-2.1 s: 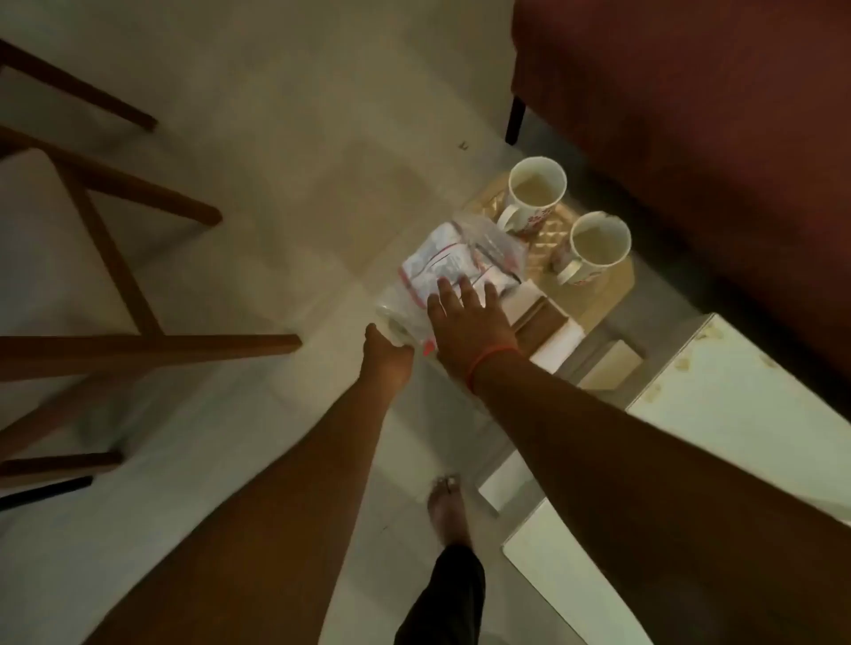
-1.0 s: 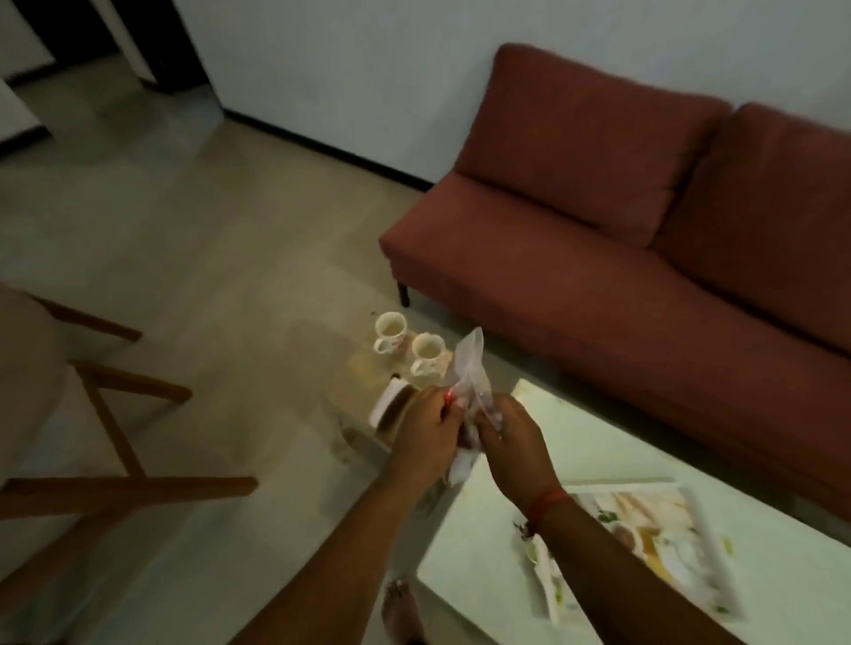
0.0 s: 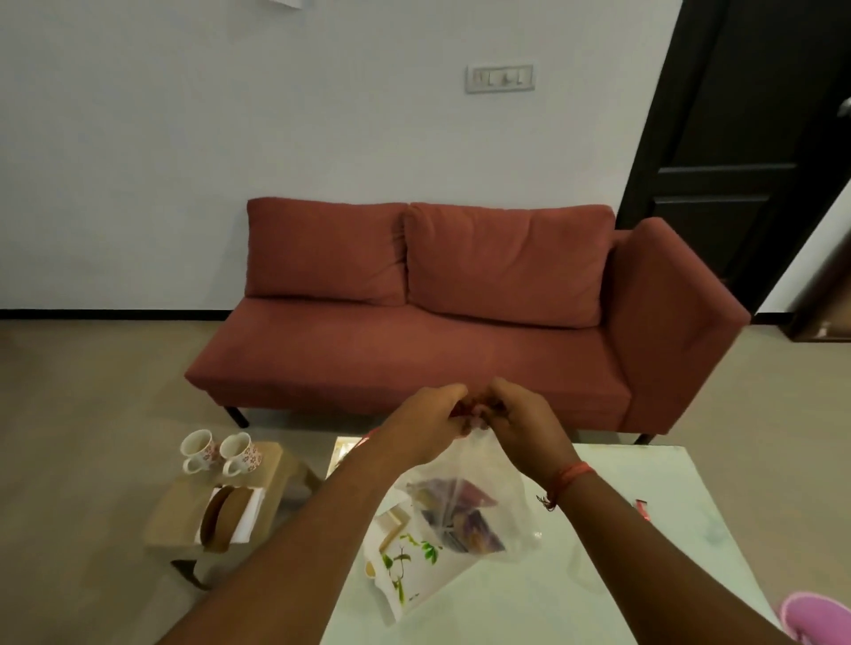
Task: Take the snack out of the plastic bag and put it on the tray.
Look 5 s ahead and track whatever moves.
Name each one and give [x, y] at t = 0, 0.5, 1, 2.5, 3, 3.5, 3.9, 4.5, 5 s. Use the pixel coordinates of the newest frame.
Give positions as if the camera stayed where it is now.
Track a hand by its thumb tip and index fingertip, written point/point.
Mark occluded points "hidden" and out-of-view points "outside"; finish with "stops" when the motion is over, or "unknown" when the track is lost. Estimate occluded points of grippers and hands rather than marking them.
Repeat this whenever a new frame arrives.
clear zip bag with red seal: [472, 499] [453, 458] [485, 432] [461, 399] [452, 370] [452, 386] [465, 394] [475, 432] [456, 451]
dark salted peanuts packet: [463, 525] [469, 494] [482, 478] [461, 439] [442, 414] [440, 434] [465, 439] [494, 465] [470, 491]
red and yellow aloo bhujia packet: [455, 496] [456, 469] [475, 454] [448, 417] [429, 391] [430, 409] [450, 418] [475, 438] [447, 465]
left hand: [468, 418]/[470, 418] [360, 430]/[364, 424] [388, 413]/[390, 406] [428, 333]/[427, 342] [375, 309]/[379, 314] [420, 315]/[422, 320] [421, 327]/[421, 334] [467, 369]/[447, 329] [439, 381]/[439, 386]
right hand: [487, 411]/[479, 410] [482, 392]/[467, 388] [519, 353]/[513, 354] [467, 343]/[470, 340] [547, 335]/[550, 330] [500, 352]/[502, 342] [496, 358]/[498, 351] [474, 370]/[471, 374] [472, 403]/[473, 408]

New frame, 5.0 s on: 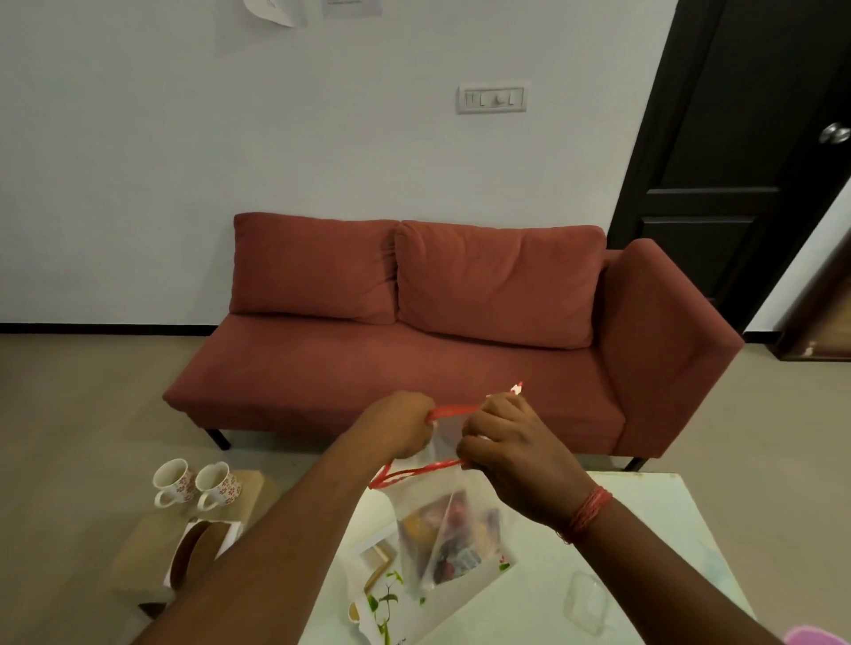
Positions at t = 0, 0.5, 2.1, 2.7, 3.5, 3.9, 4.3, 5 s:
clear zip bag with red seal: [445, 505] [452, 449] [535, 477] [537, 497] [520, 510] [472, 536] [462, 567] [448, 582]
dark salted peanuts packet: [461, 552] [438, 476] hidden hidden hidden [459, 524] [471, 518] [480, 491]
red and yellow aloo bhujia packet: [436, 521] hidden hidden hidden hidden hidden hidden [452, 451]
left hand: [428, 423]/[428, 428] [412, 394]/[424, 396] [502, 413]/[510, 423] [508, 432]/[514, 432] [492, 458]/[496, 453] [466, 463]/[462, 458] [465, 479]/[457, 472] [427, 451]/[434, 463]
right hand: [463, 454]/[465, 460] [453, 498]/[465, 510] [473, 490]/[469, 458] [482, 498]/[490, 476] unknown

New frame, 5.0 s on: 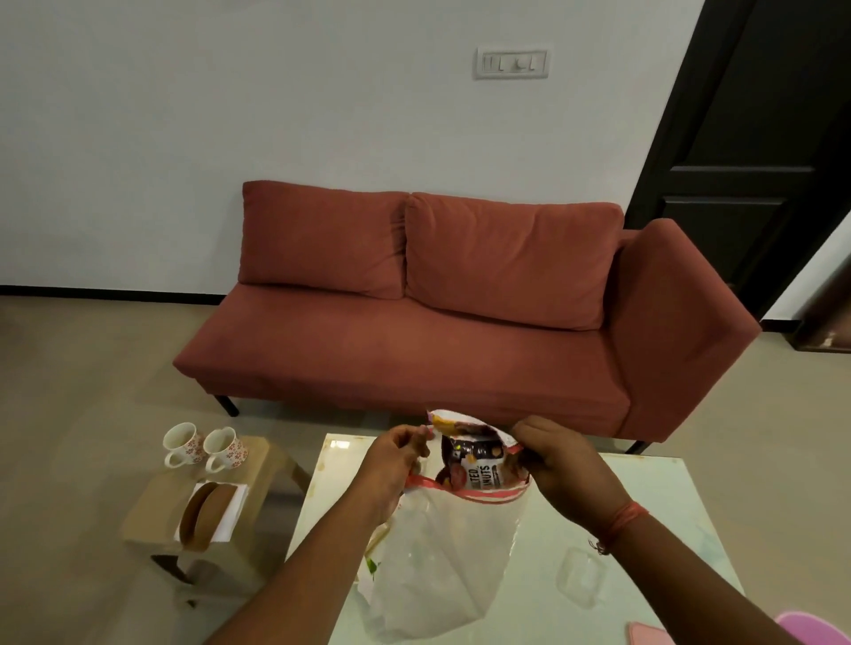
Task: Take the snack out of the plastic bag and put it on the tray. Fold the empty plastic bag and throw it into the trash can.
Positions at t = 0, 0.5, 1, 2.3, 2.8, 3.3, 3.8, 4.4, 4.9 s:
clear zip bag with red seal: [443, 552] [427, 504] [387, 492] [418, 508] [391, 484] [416, 489] [493, 514] [549, 461] [492, 420]
dark salted peanuts packet: [479, 465] [467, 396] [475, 448] [461, 542] stops
red and yellow aloo bhujia packet: [452, 426] [463, 353] [494, 441] [472, 511] stops
left hand: [427, 425]/[434, 437] [405, 414]/[410, 428] [355, 435]/[362, 439] [392, 467]/[399, 469] [366, 414]/[374, 439] [377, 400]/[383, 388] [502, 401]/[503, 402] [520, 380]/[510, 379] [447, 362]/[444, 364]
right hand: [522, 455]/[513, 457] [489, 412]/[482, 405] [488, 462]/[480, 463] [472, 455]/[462, 430] [492, 431]/[470, 424] [495, 429]/[489, 430] [510, 404]/[508, 407] [568, 385]/[572, 382] [588, 373]/[590, 372]

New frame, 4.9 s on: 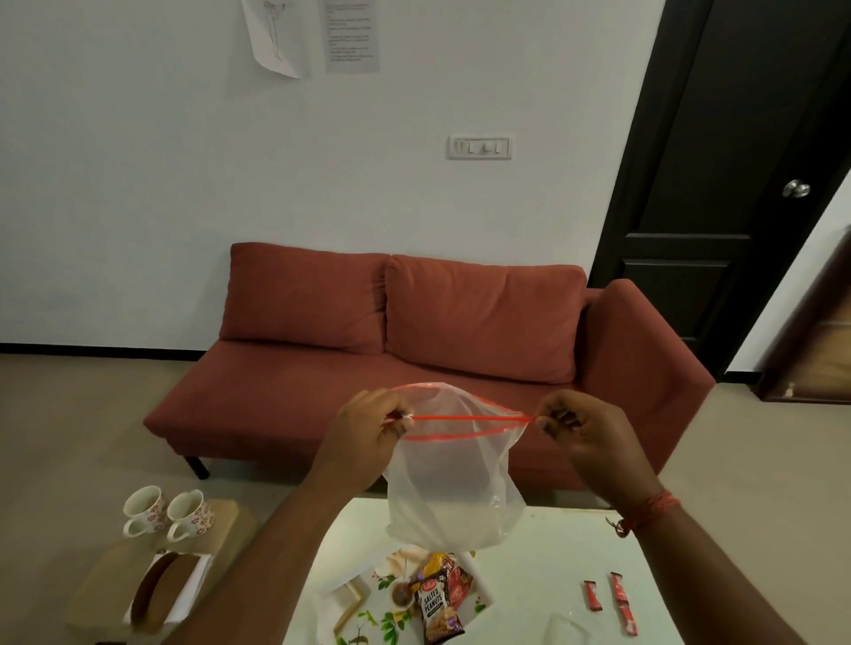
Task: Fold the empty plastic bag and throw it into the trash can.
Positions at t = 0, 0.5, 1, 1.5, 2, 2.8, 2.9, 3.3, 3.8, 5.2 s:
clear zip bag with red seal: [452, 472] [453, 474] [455, 473] [479, 493] [475, 507] [510, 488] [519, 474] [517, 465] [520, 496] [553, 548]
left hand: [411, 417]/[407, 419] [381, 421]/[380, 422] [424, 396]/[423, 403] [431, 386]/[426, 385] [459, 444]/[465, 450] [470, 443]/[475, 432] [469, 423]/[469, 418] [464, 396]/[461, 402] [516, 387]/[503, 346] [489, 500]/[525, 508]
right hand: [538, 425]/[539, 424] [569, 426]/[564, 426] [530, 464]/[572, 400] [515, 473]/[516, 448] [516, 462]/[517, 436] [585, 483]/[582, 483] [588, 459]/[591, 462] [582, 444]/[588, 450] [523, 468]/[522, 451] [606, 538]/[591, 528]

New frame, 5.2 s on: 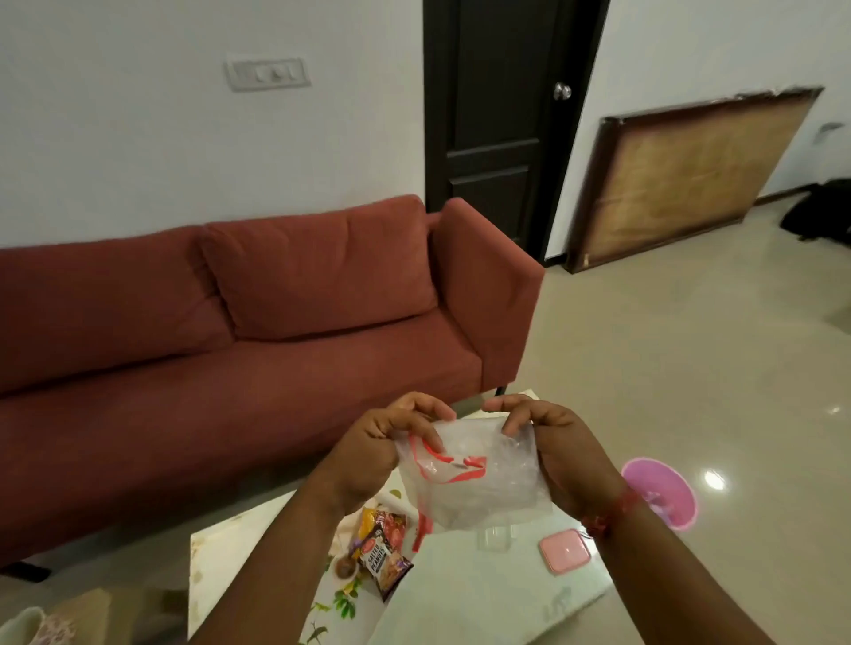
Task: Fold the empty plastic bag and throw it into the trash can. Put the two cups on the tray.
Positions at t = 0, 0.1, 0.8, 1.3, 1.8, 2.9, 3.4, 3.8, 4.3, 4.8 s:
clear zip bag with red seal: [475, 472] [487, 462] [673, 453] [653, 484] [652, 489] [652, 489] hidden hidden hidden hidden
dark salted peanuts packet: [380, 559] [380, 559] [380, 559] [380, 559] [380, 559] [380, 559] [389, 555] [405, 525] [406, 525] [399, 524]
red and yellow aloo bhujia packet: [380, 527] [380, 527] [380, 527] [380, 527] [380, 527] [380, 527] [380, 527] [380, 527] [380, 527] [357, 522]
left hand: [404, 458]/[442, 453] [427, 449]/[464, 452] [640, 444]/[639, 422] [613, 462]/[605, 453] [589, 478]/[579, 466] [334, 591]/[313, 576] [376, 559]/[374, 539] [389, 527]/[390, 504] [387, 529]/[386, 517] [356, 537]/[342, 549]
right hand: [515, 442]/[504, 442] [542, 435]/[529, 431] [704, 458]/[693, 449] [661, 487]/[665, 473] [650, 494]/[649, 475] [381, 553]/[390, 524] [392, 540]/[394, 529] [415, 520]/[423, 514] [423, 517]/[426, 514] [401, 528]/[396, 517]

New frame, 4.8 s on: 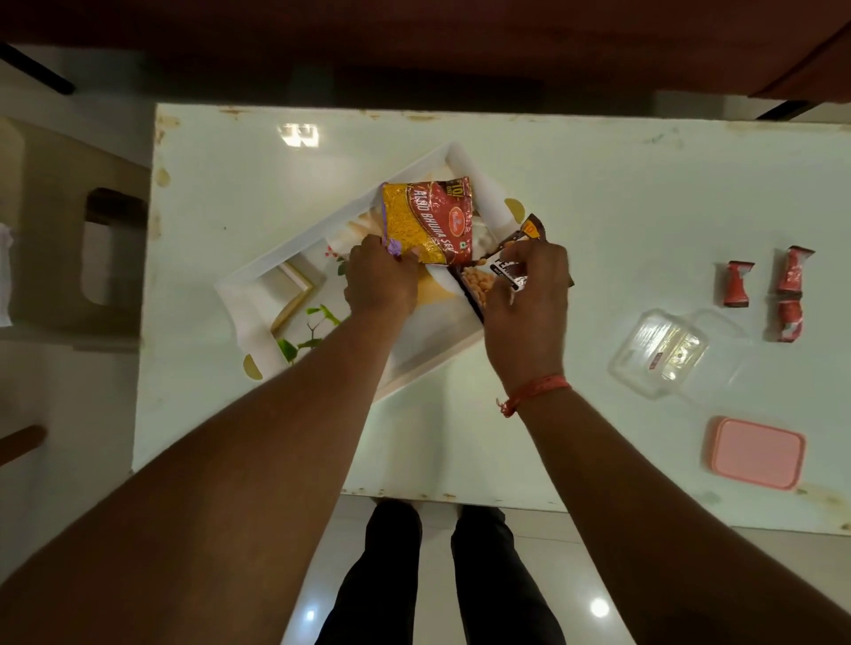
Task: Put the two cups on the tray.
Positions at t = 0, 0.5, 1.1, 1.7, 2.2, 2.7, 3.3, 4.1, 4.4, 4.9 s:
red and yellow aloo bhujia packet: [427, 221] [405, 207] [467, 193] stops
white mug with red flower pattern: outside outside outside outside outside outside outside [163, 87] [344, 210] [376, 228]
white floral mug with chipped rim: outside outside outside outside outside outside outside [263, 207] [390, 290] [402, 305]
left hand: [414, 245]/[387, 251] [399, 258]/[401, 257] [442, 228]/[446, 214] [385, 300]/[365, 260] [114, 302]/[65, 246] outside outside [169, 144]/[171, 52] [338, 253]/[360, 180] [368, 272]/[392, 203]
right hand: [506, 284]/[506, 258] [446, 202]/[458, 209] [496, 177]/[511, 170] [421, 270]/[429, 223] [134, 292]/[173, 209] outside outside [236, 243]/[196, 154] [391, 323]/[366, 250] [406, 341]/[387, 272]

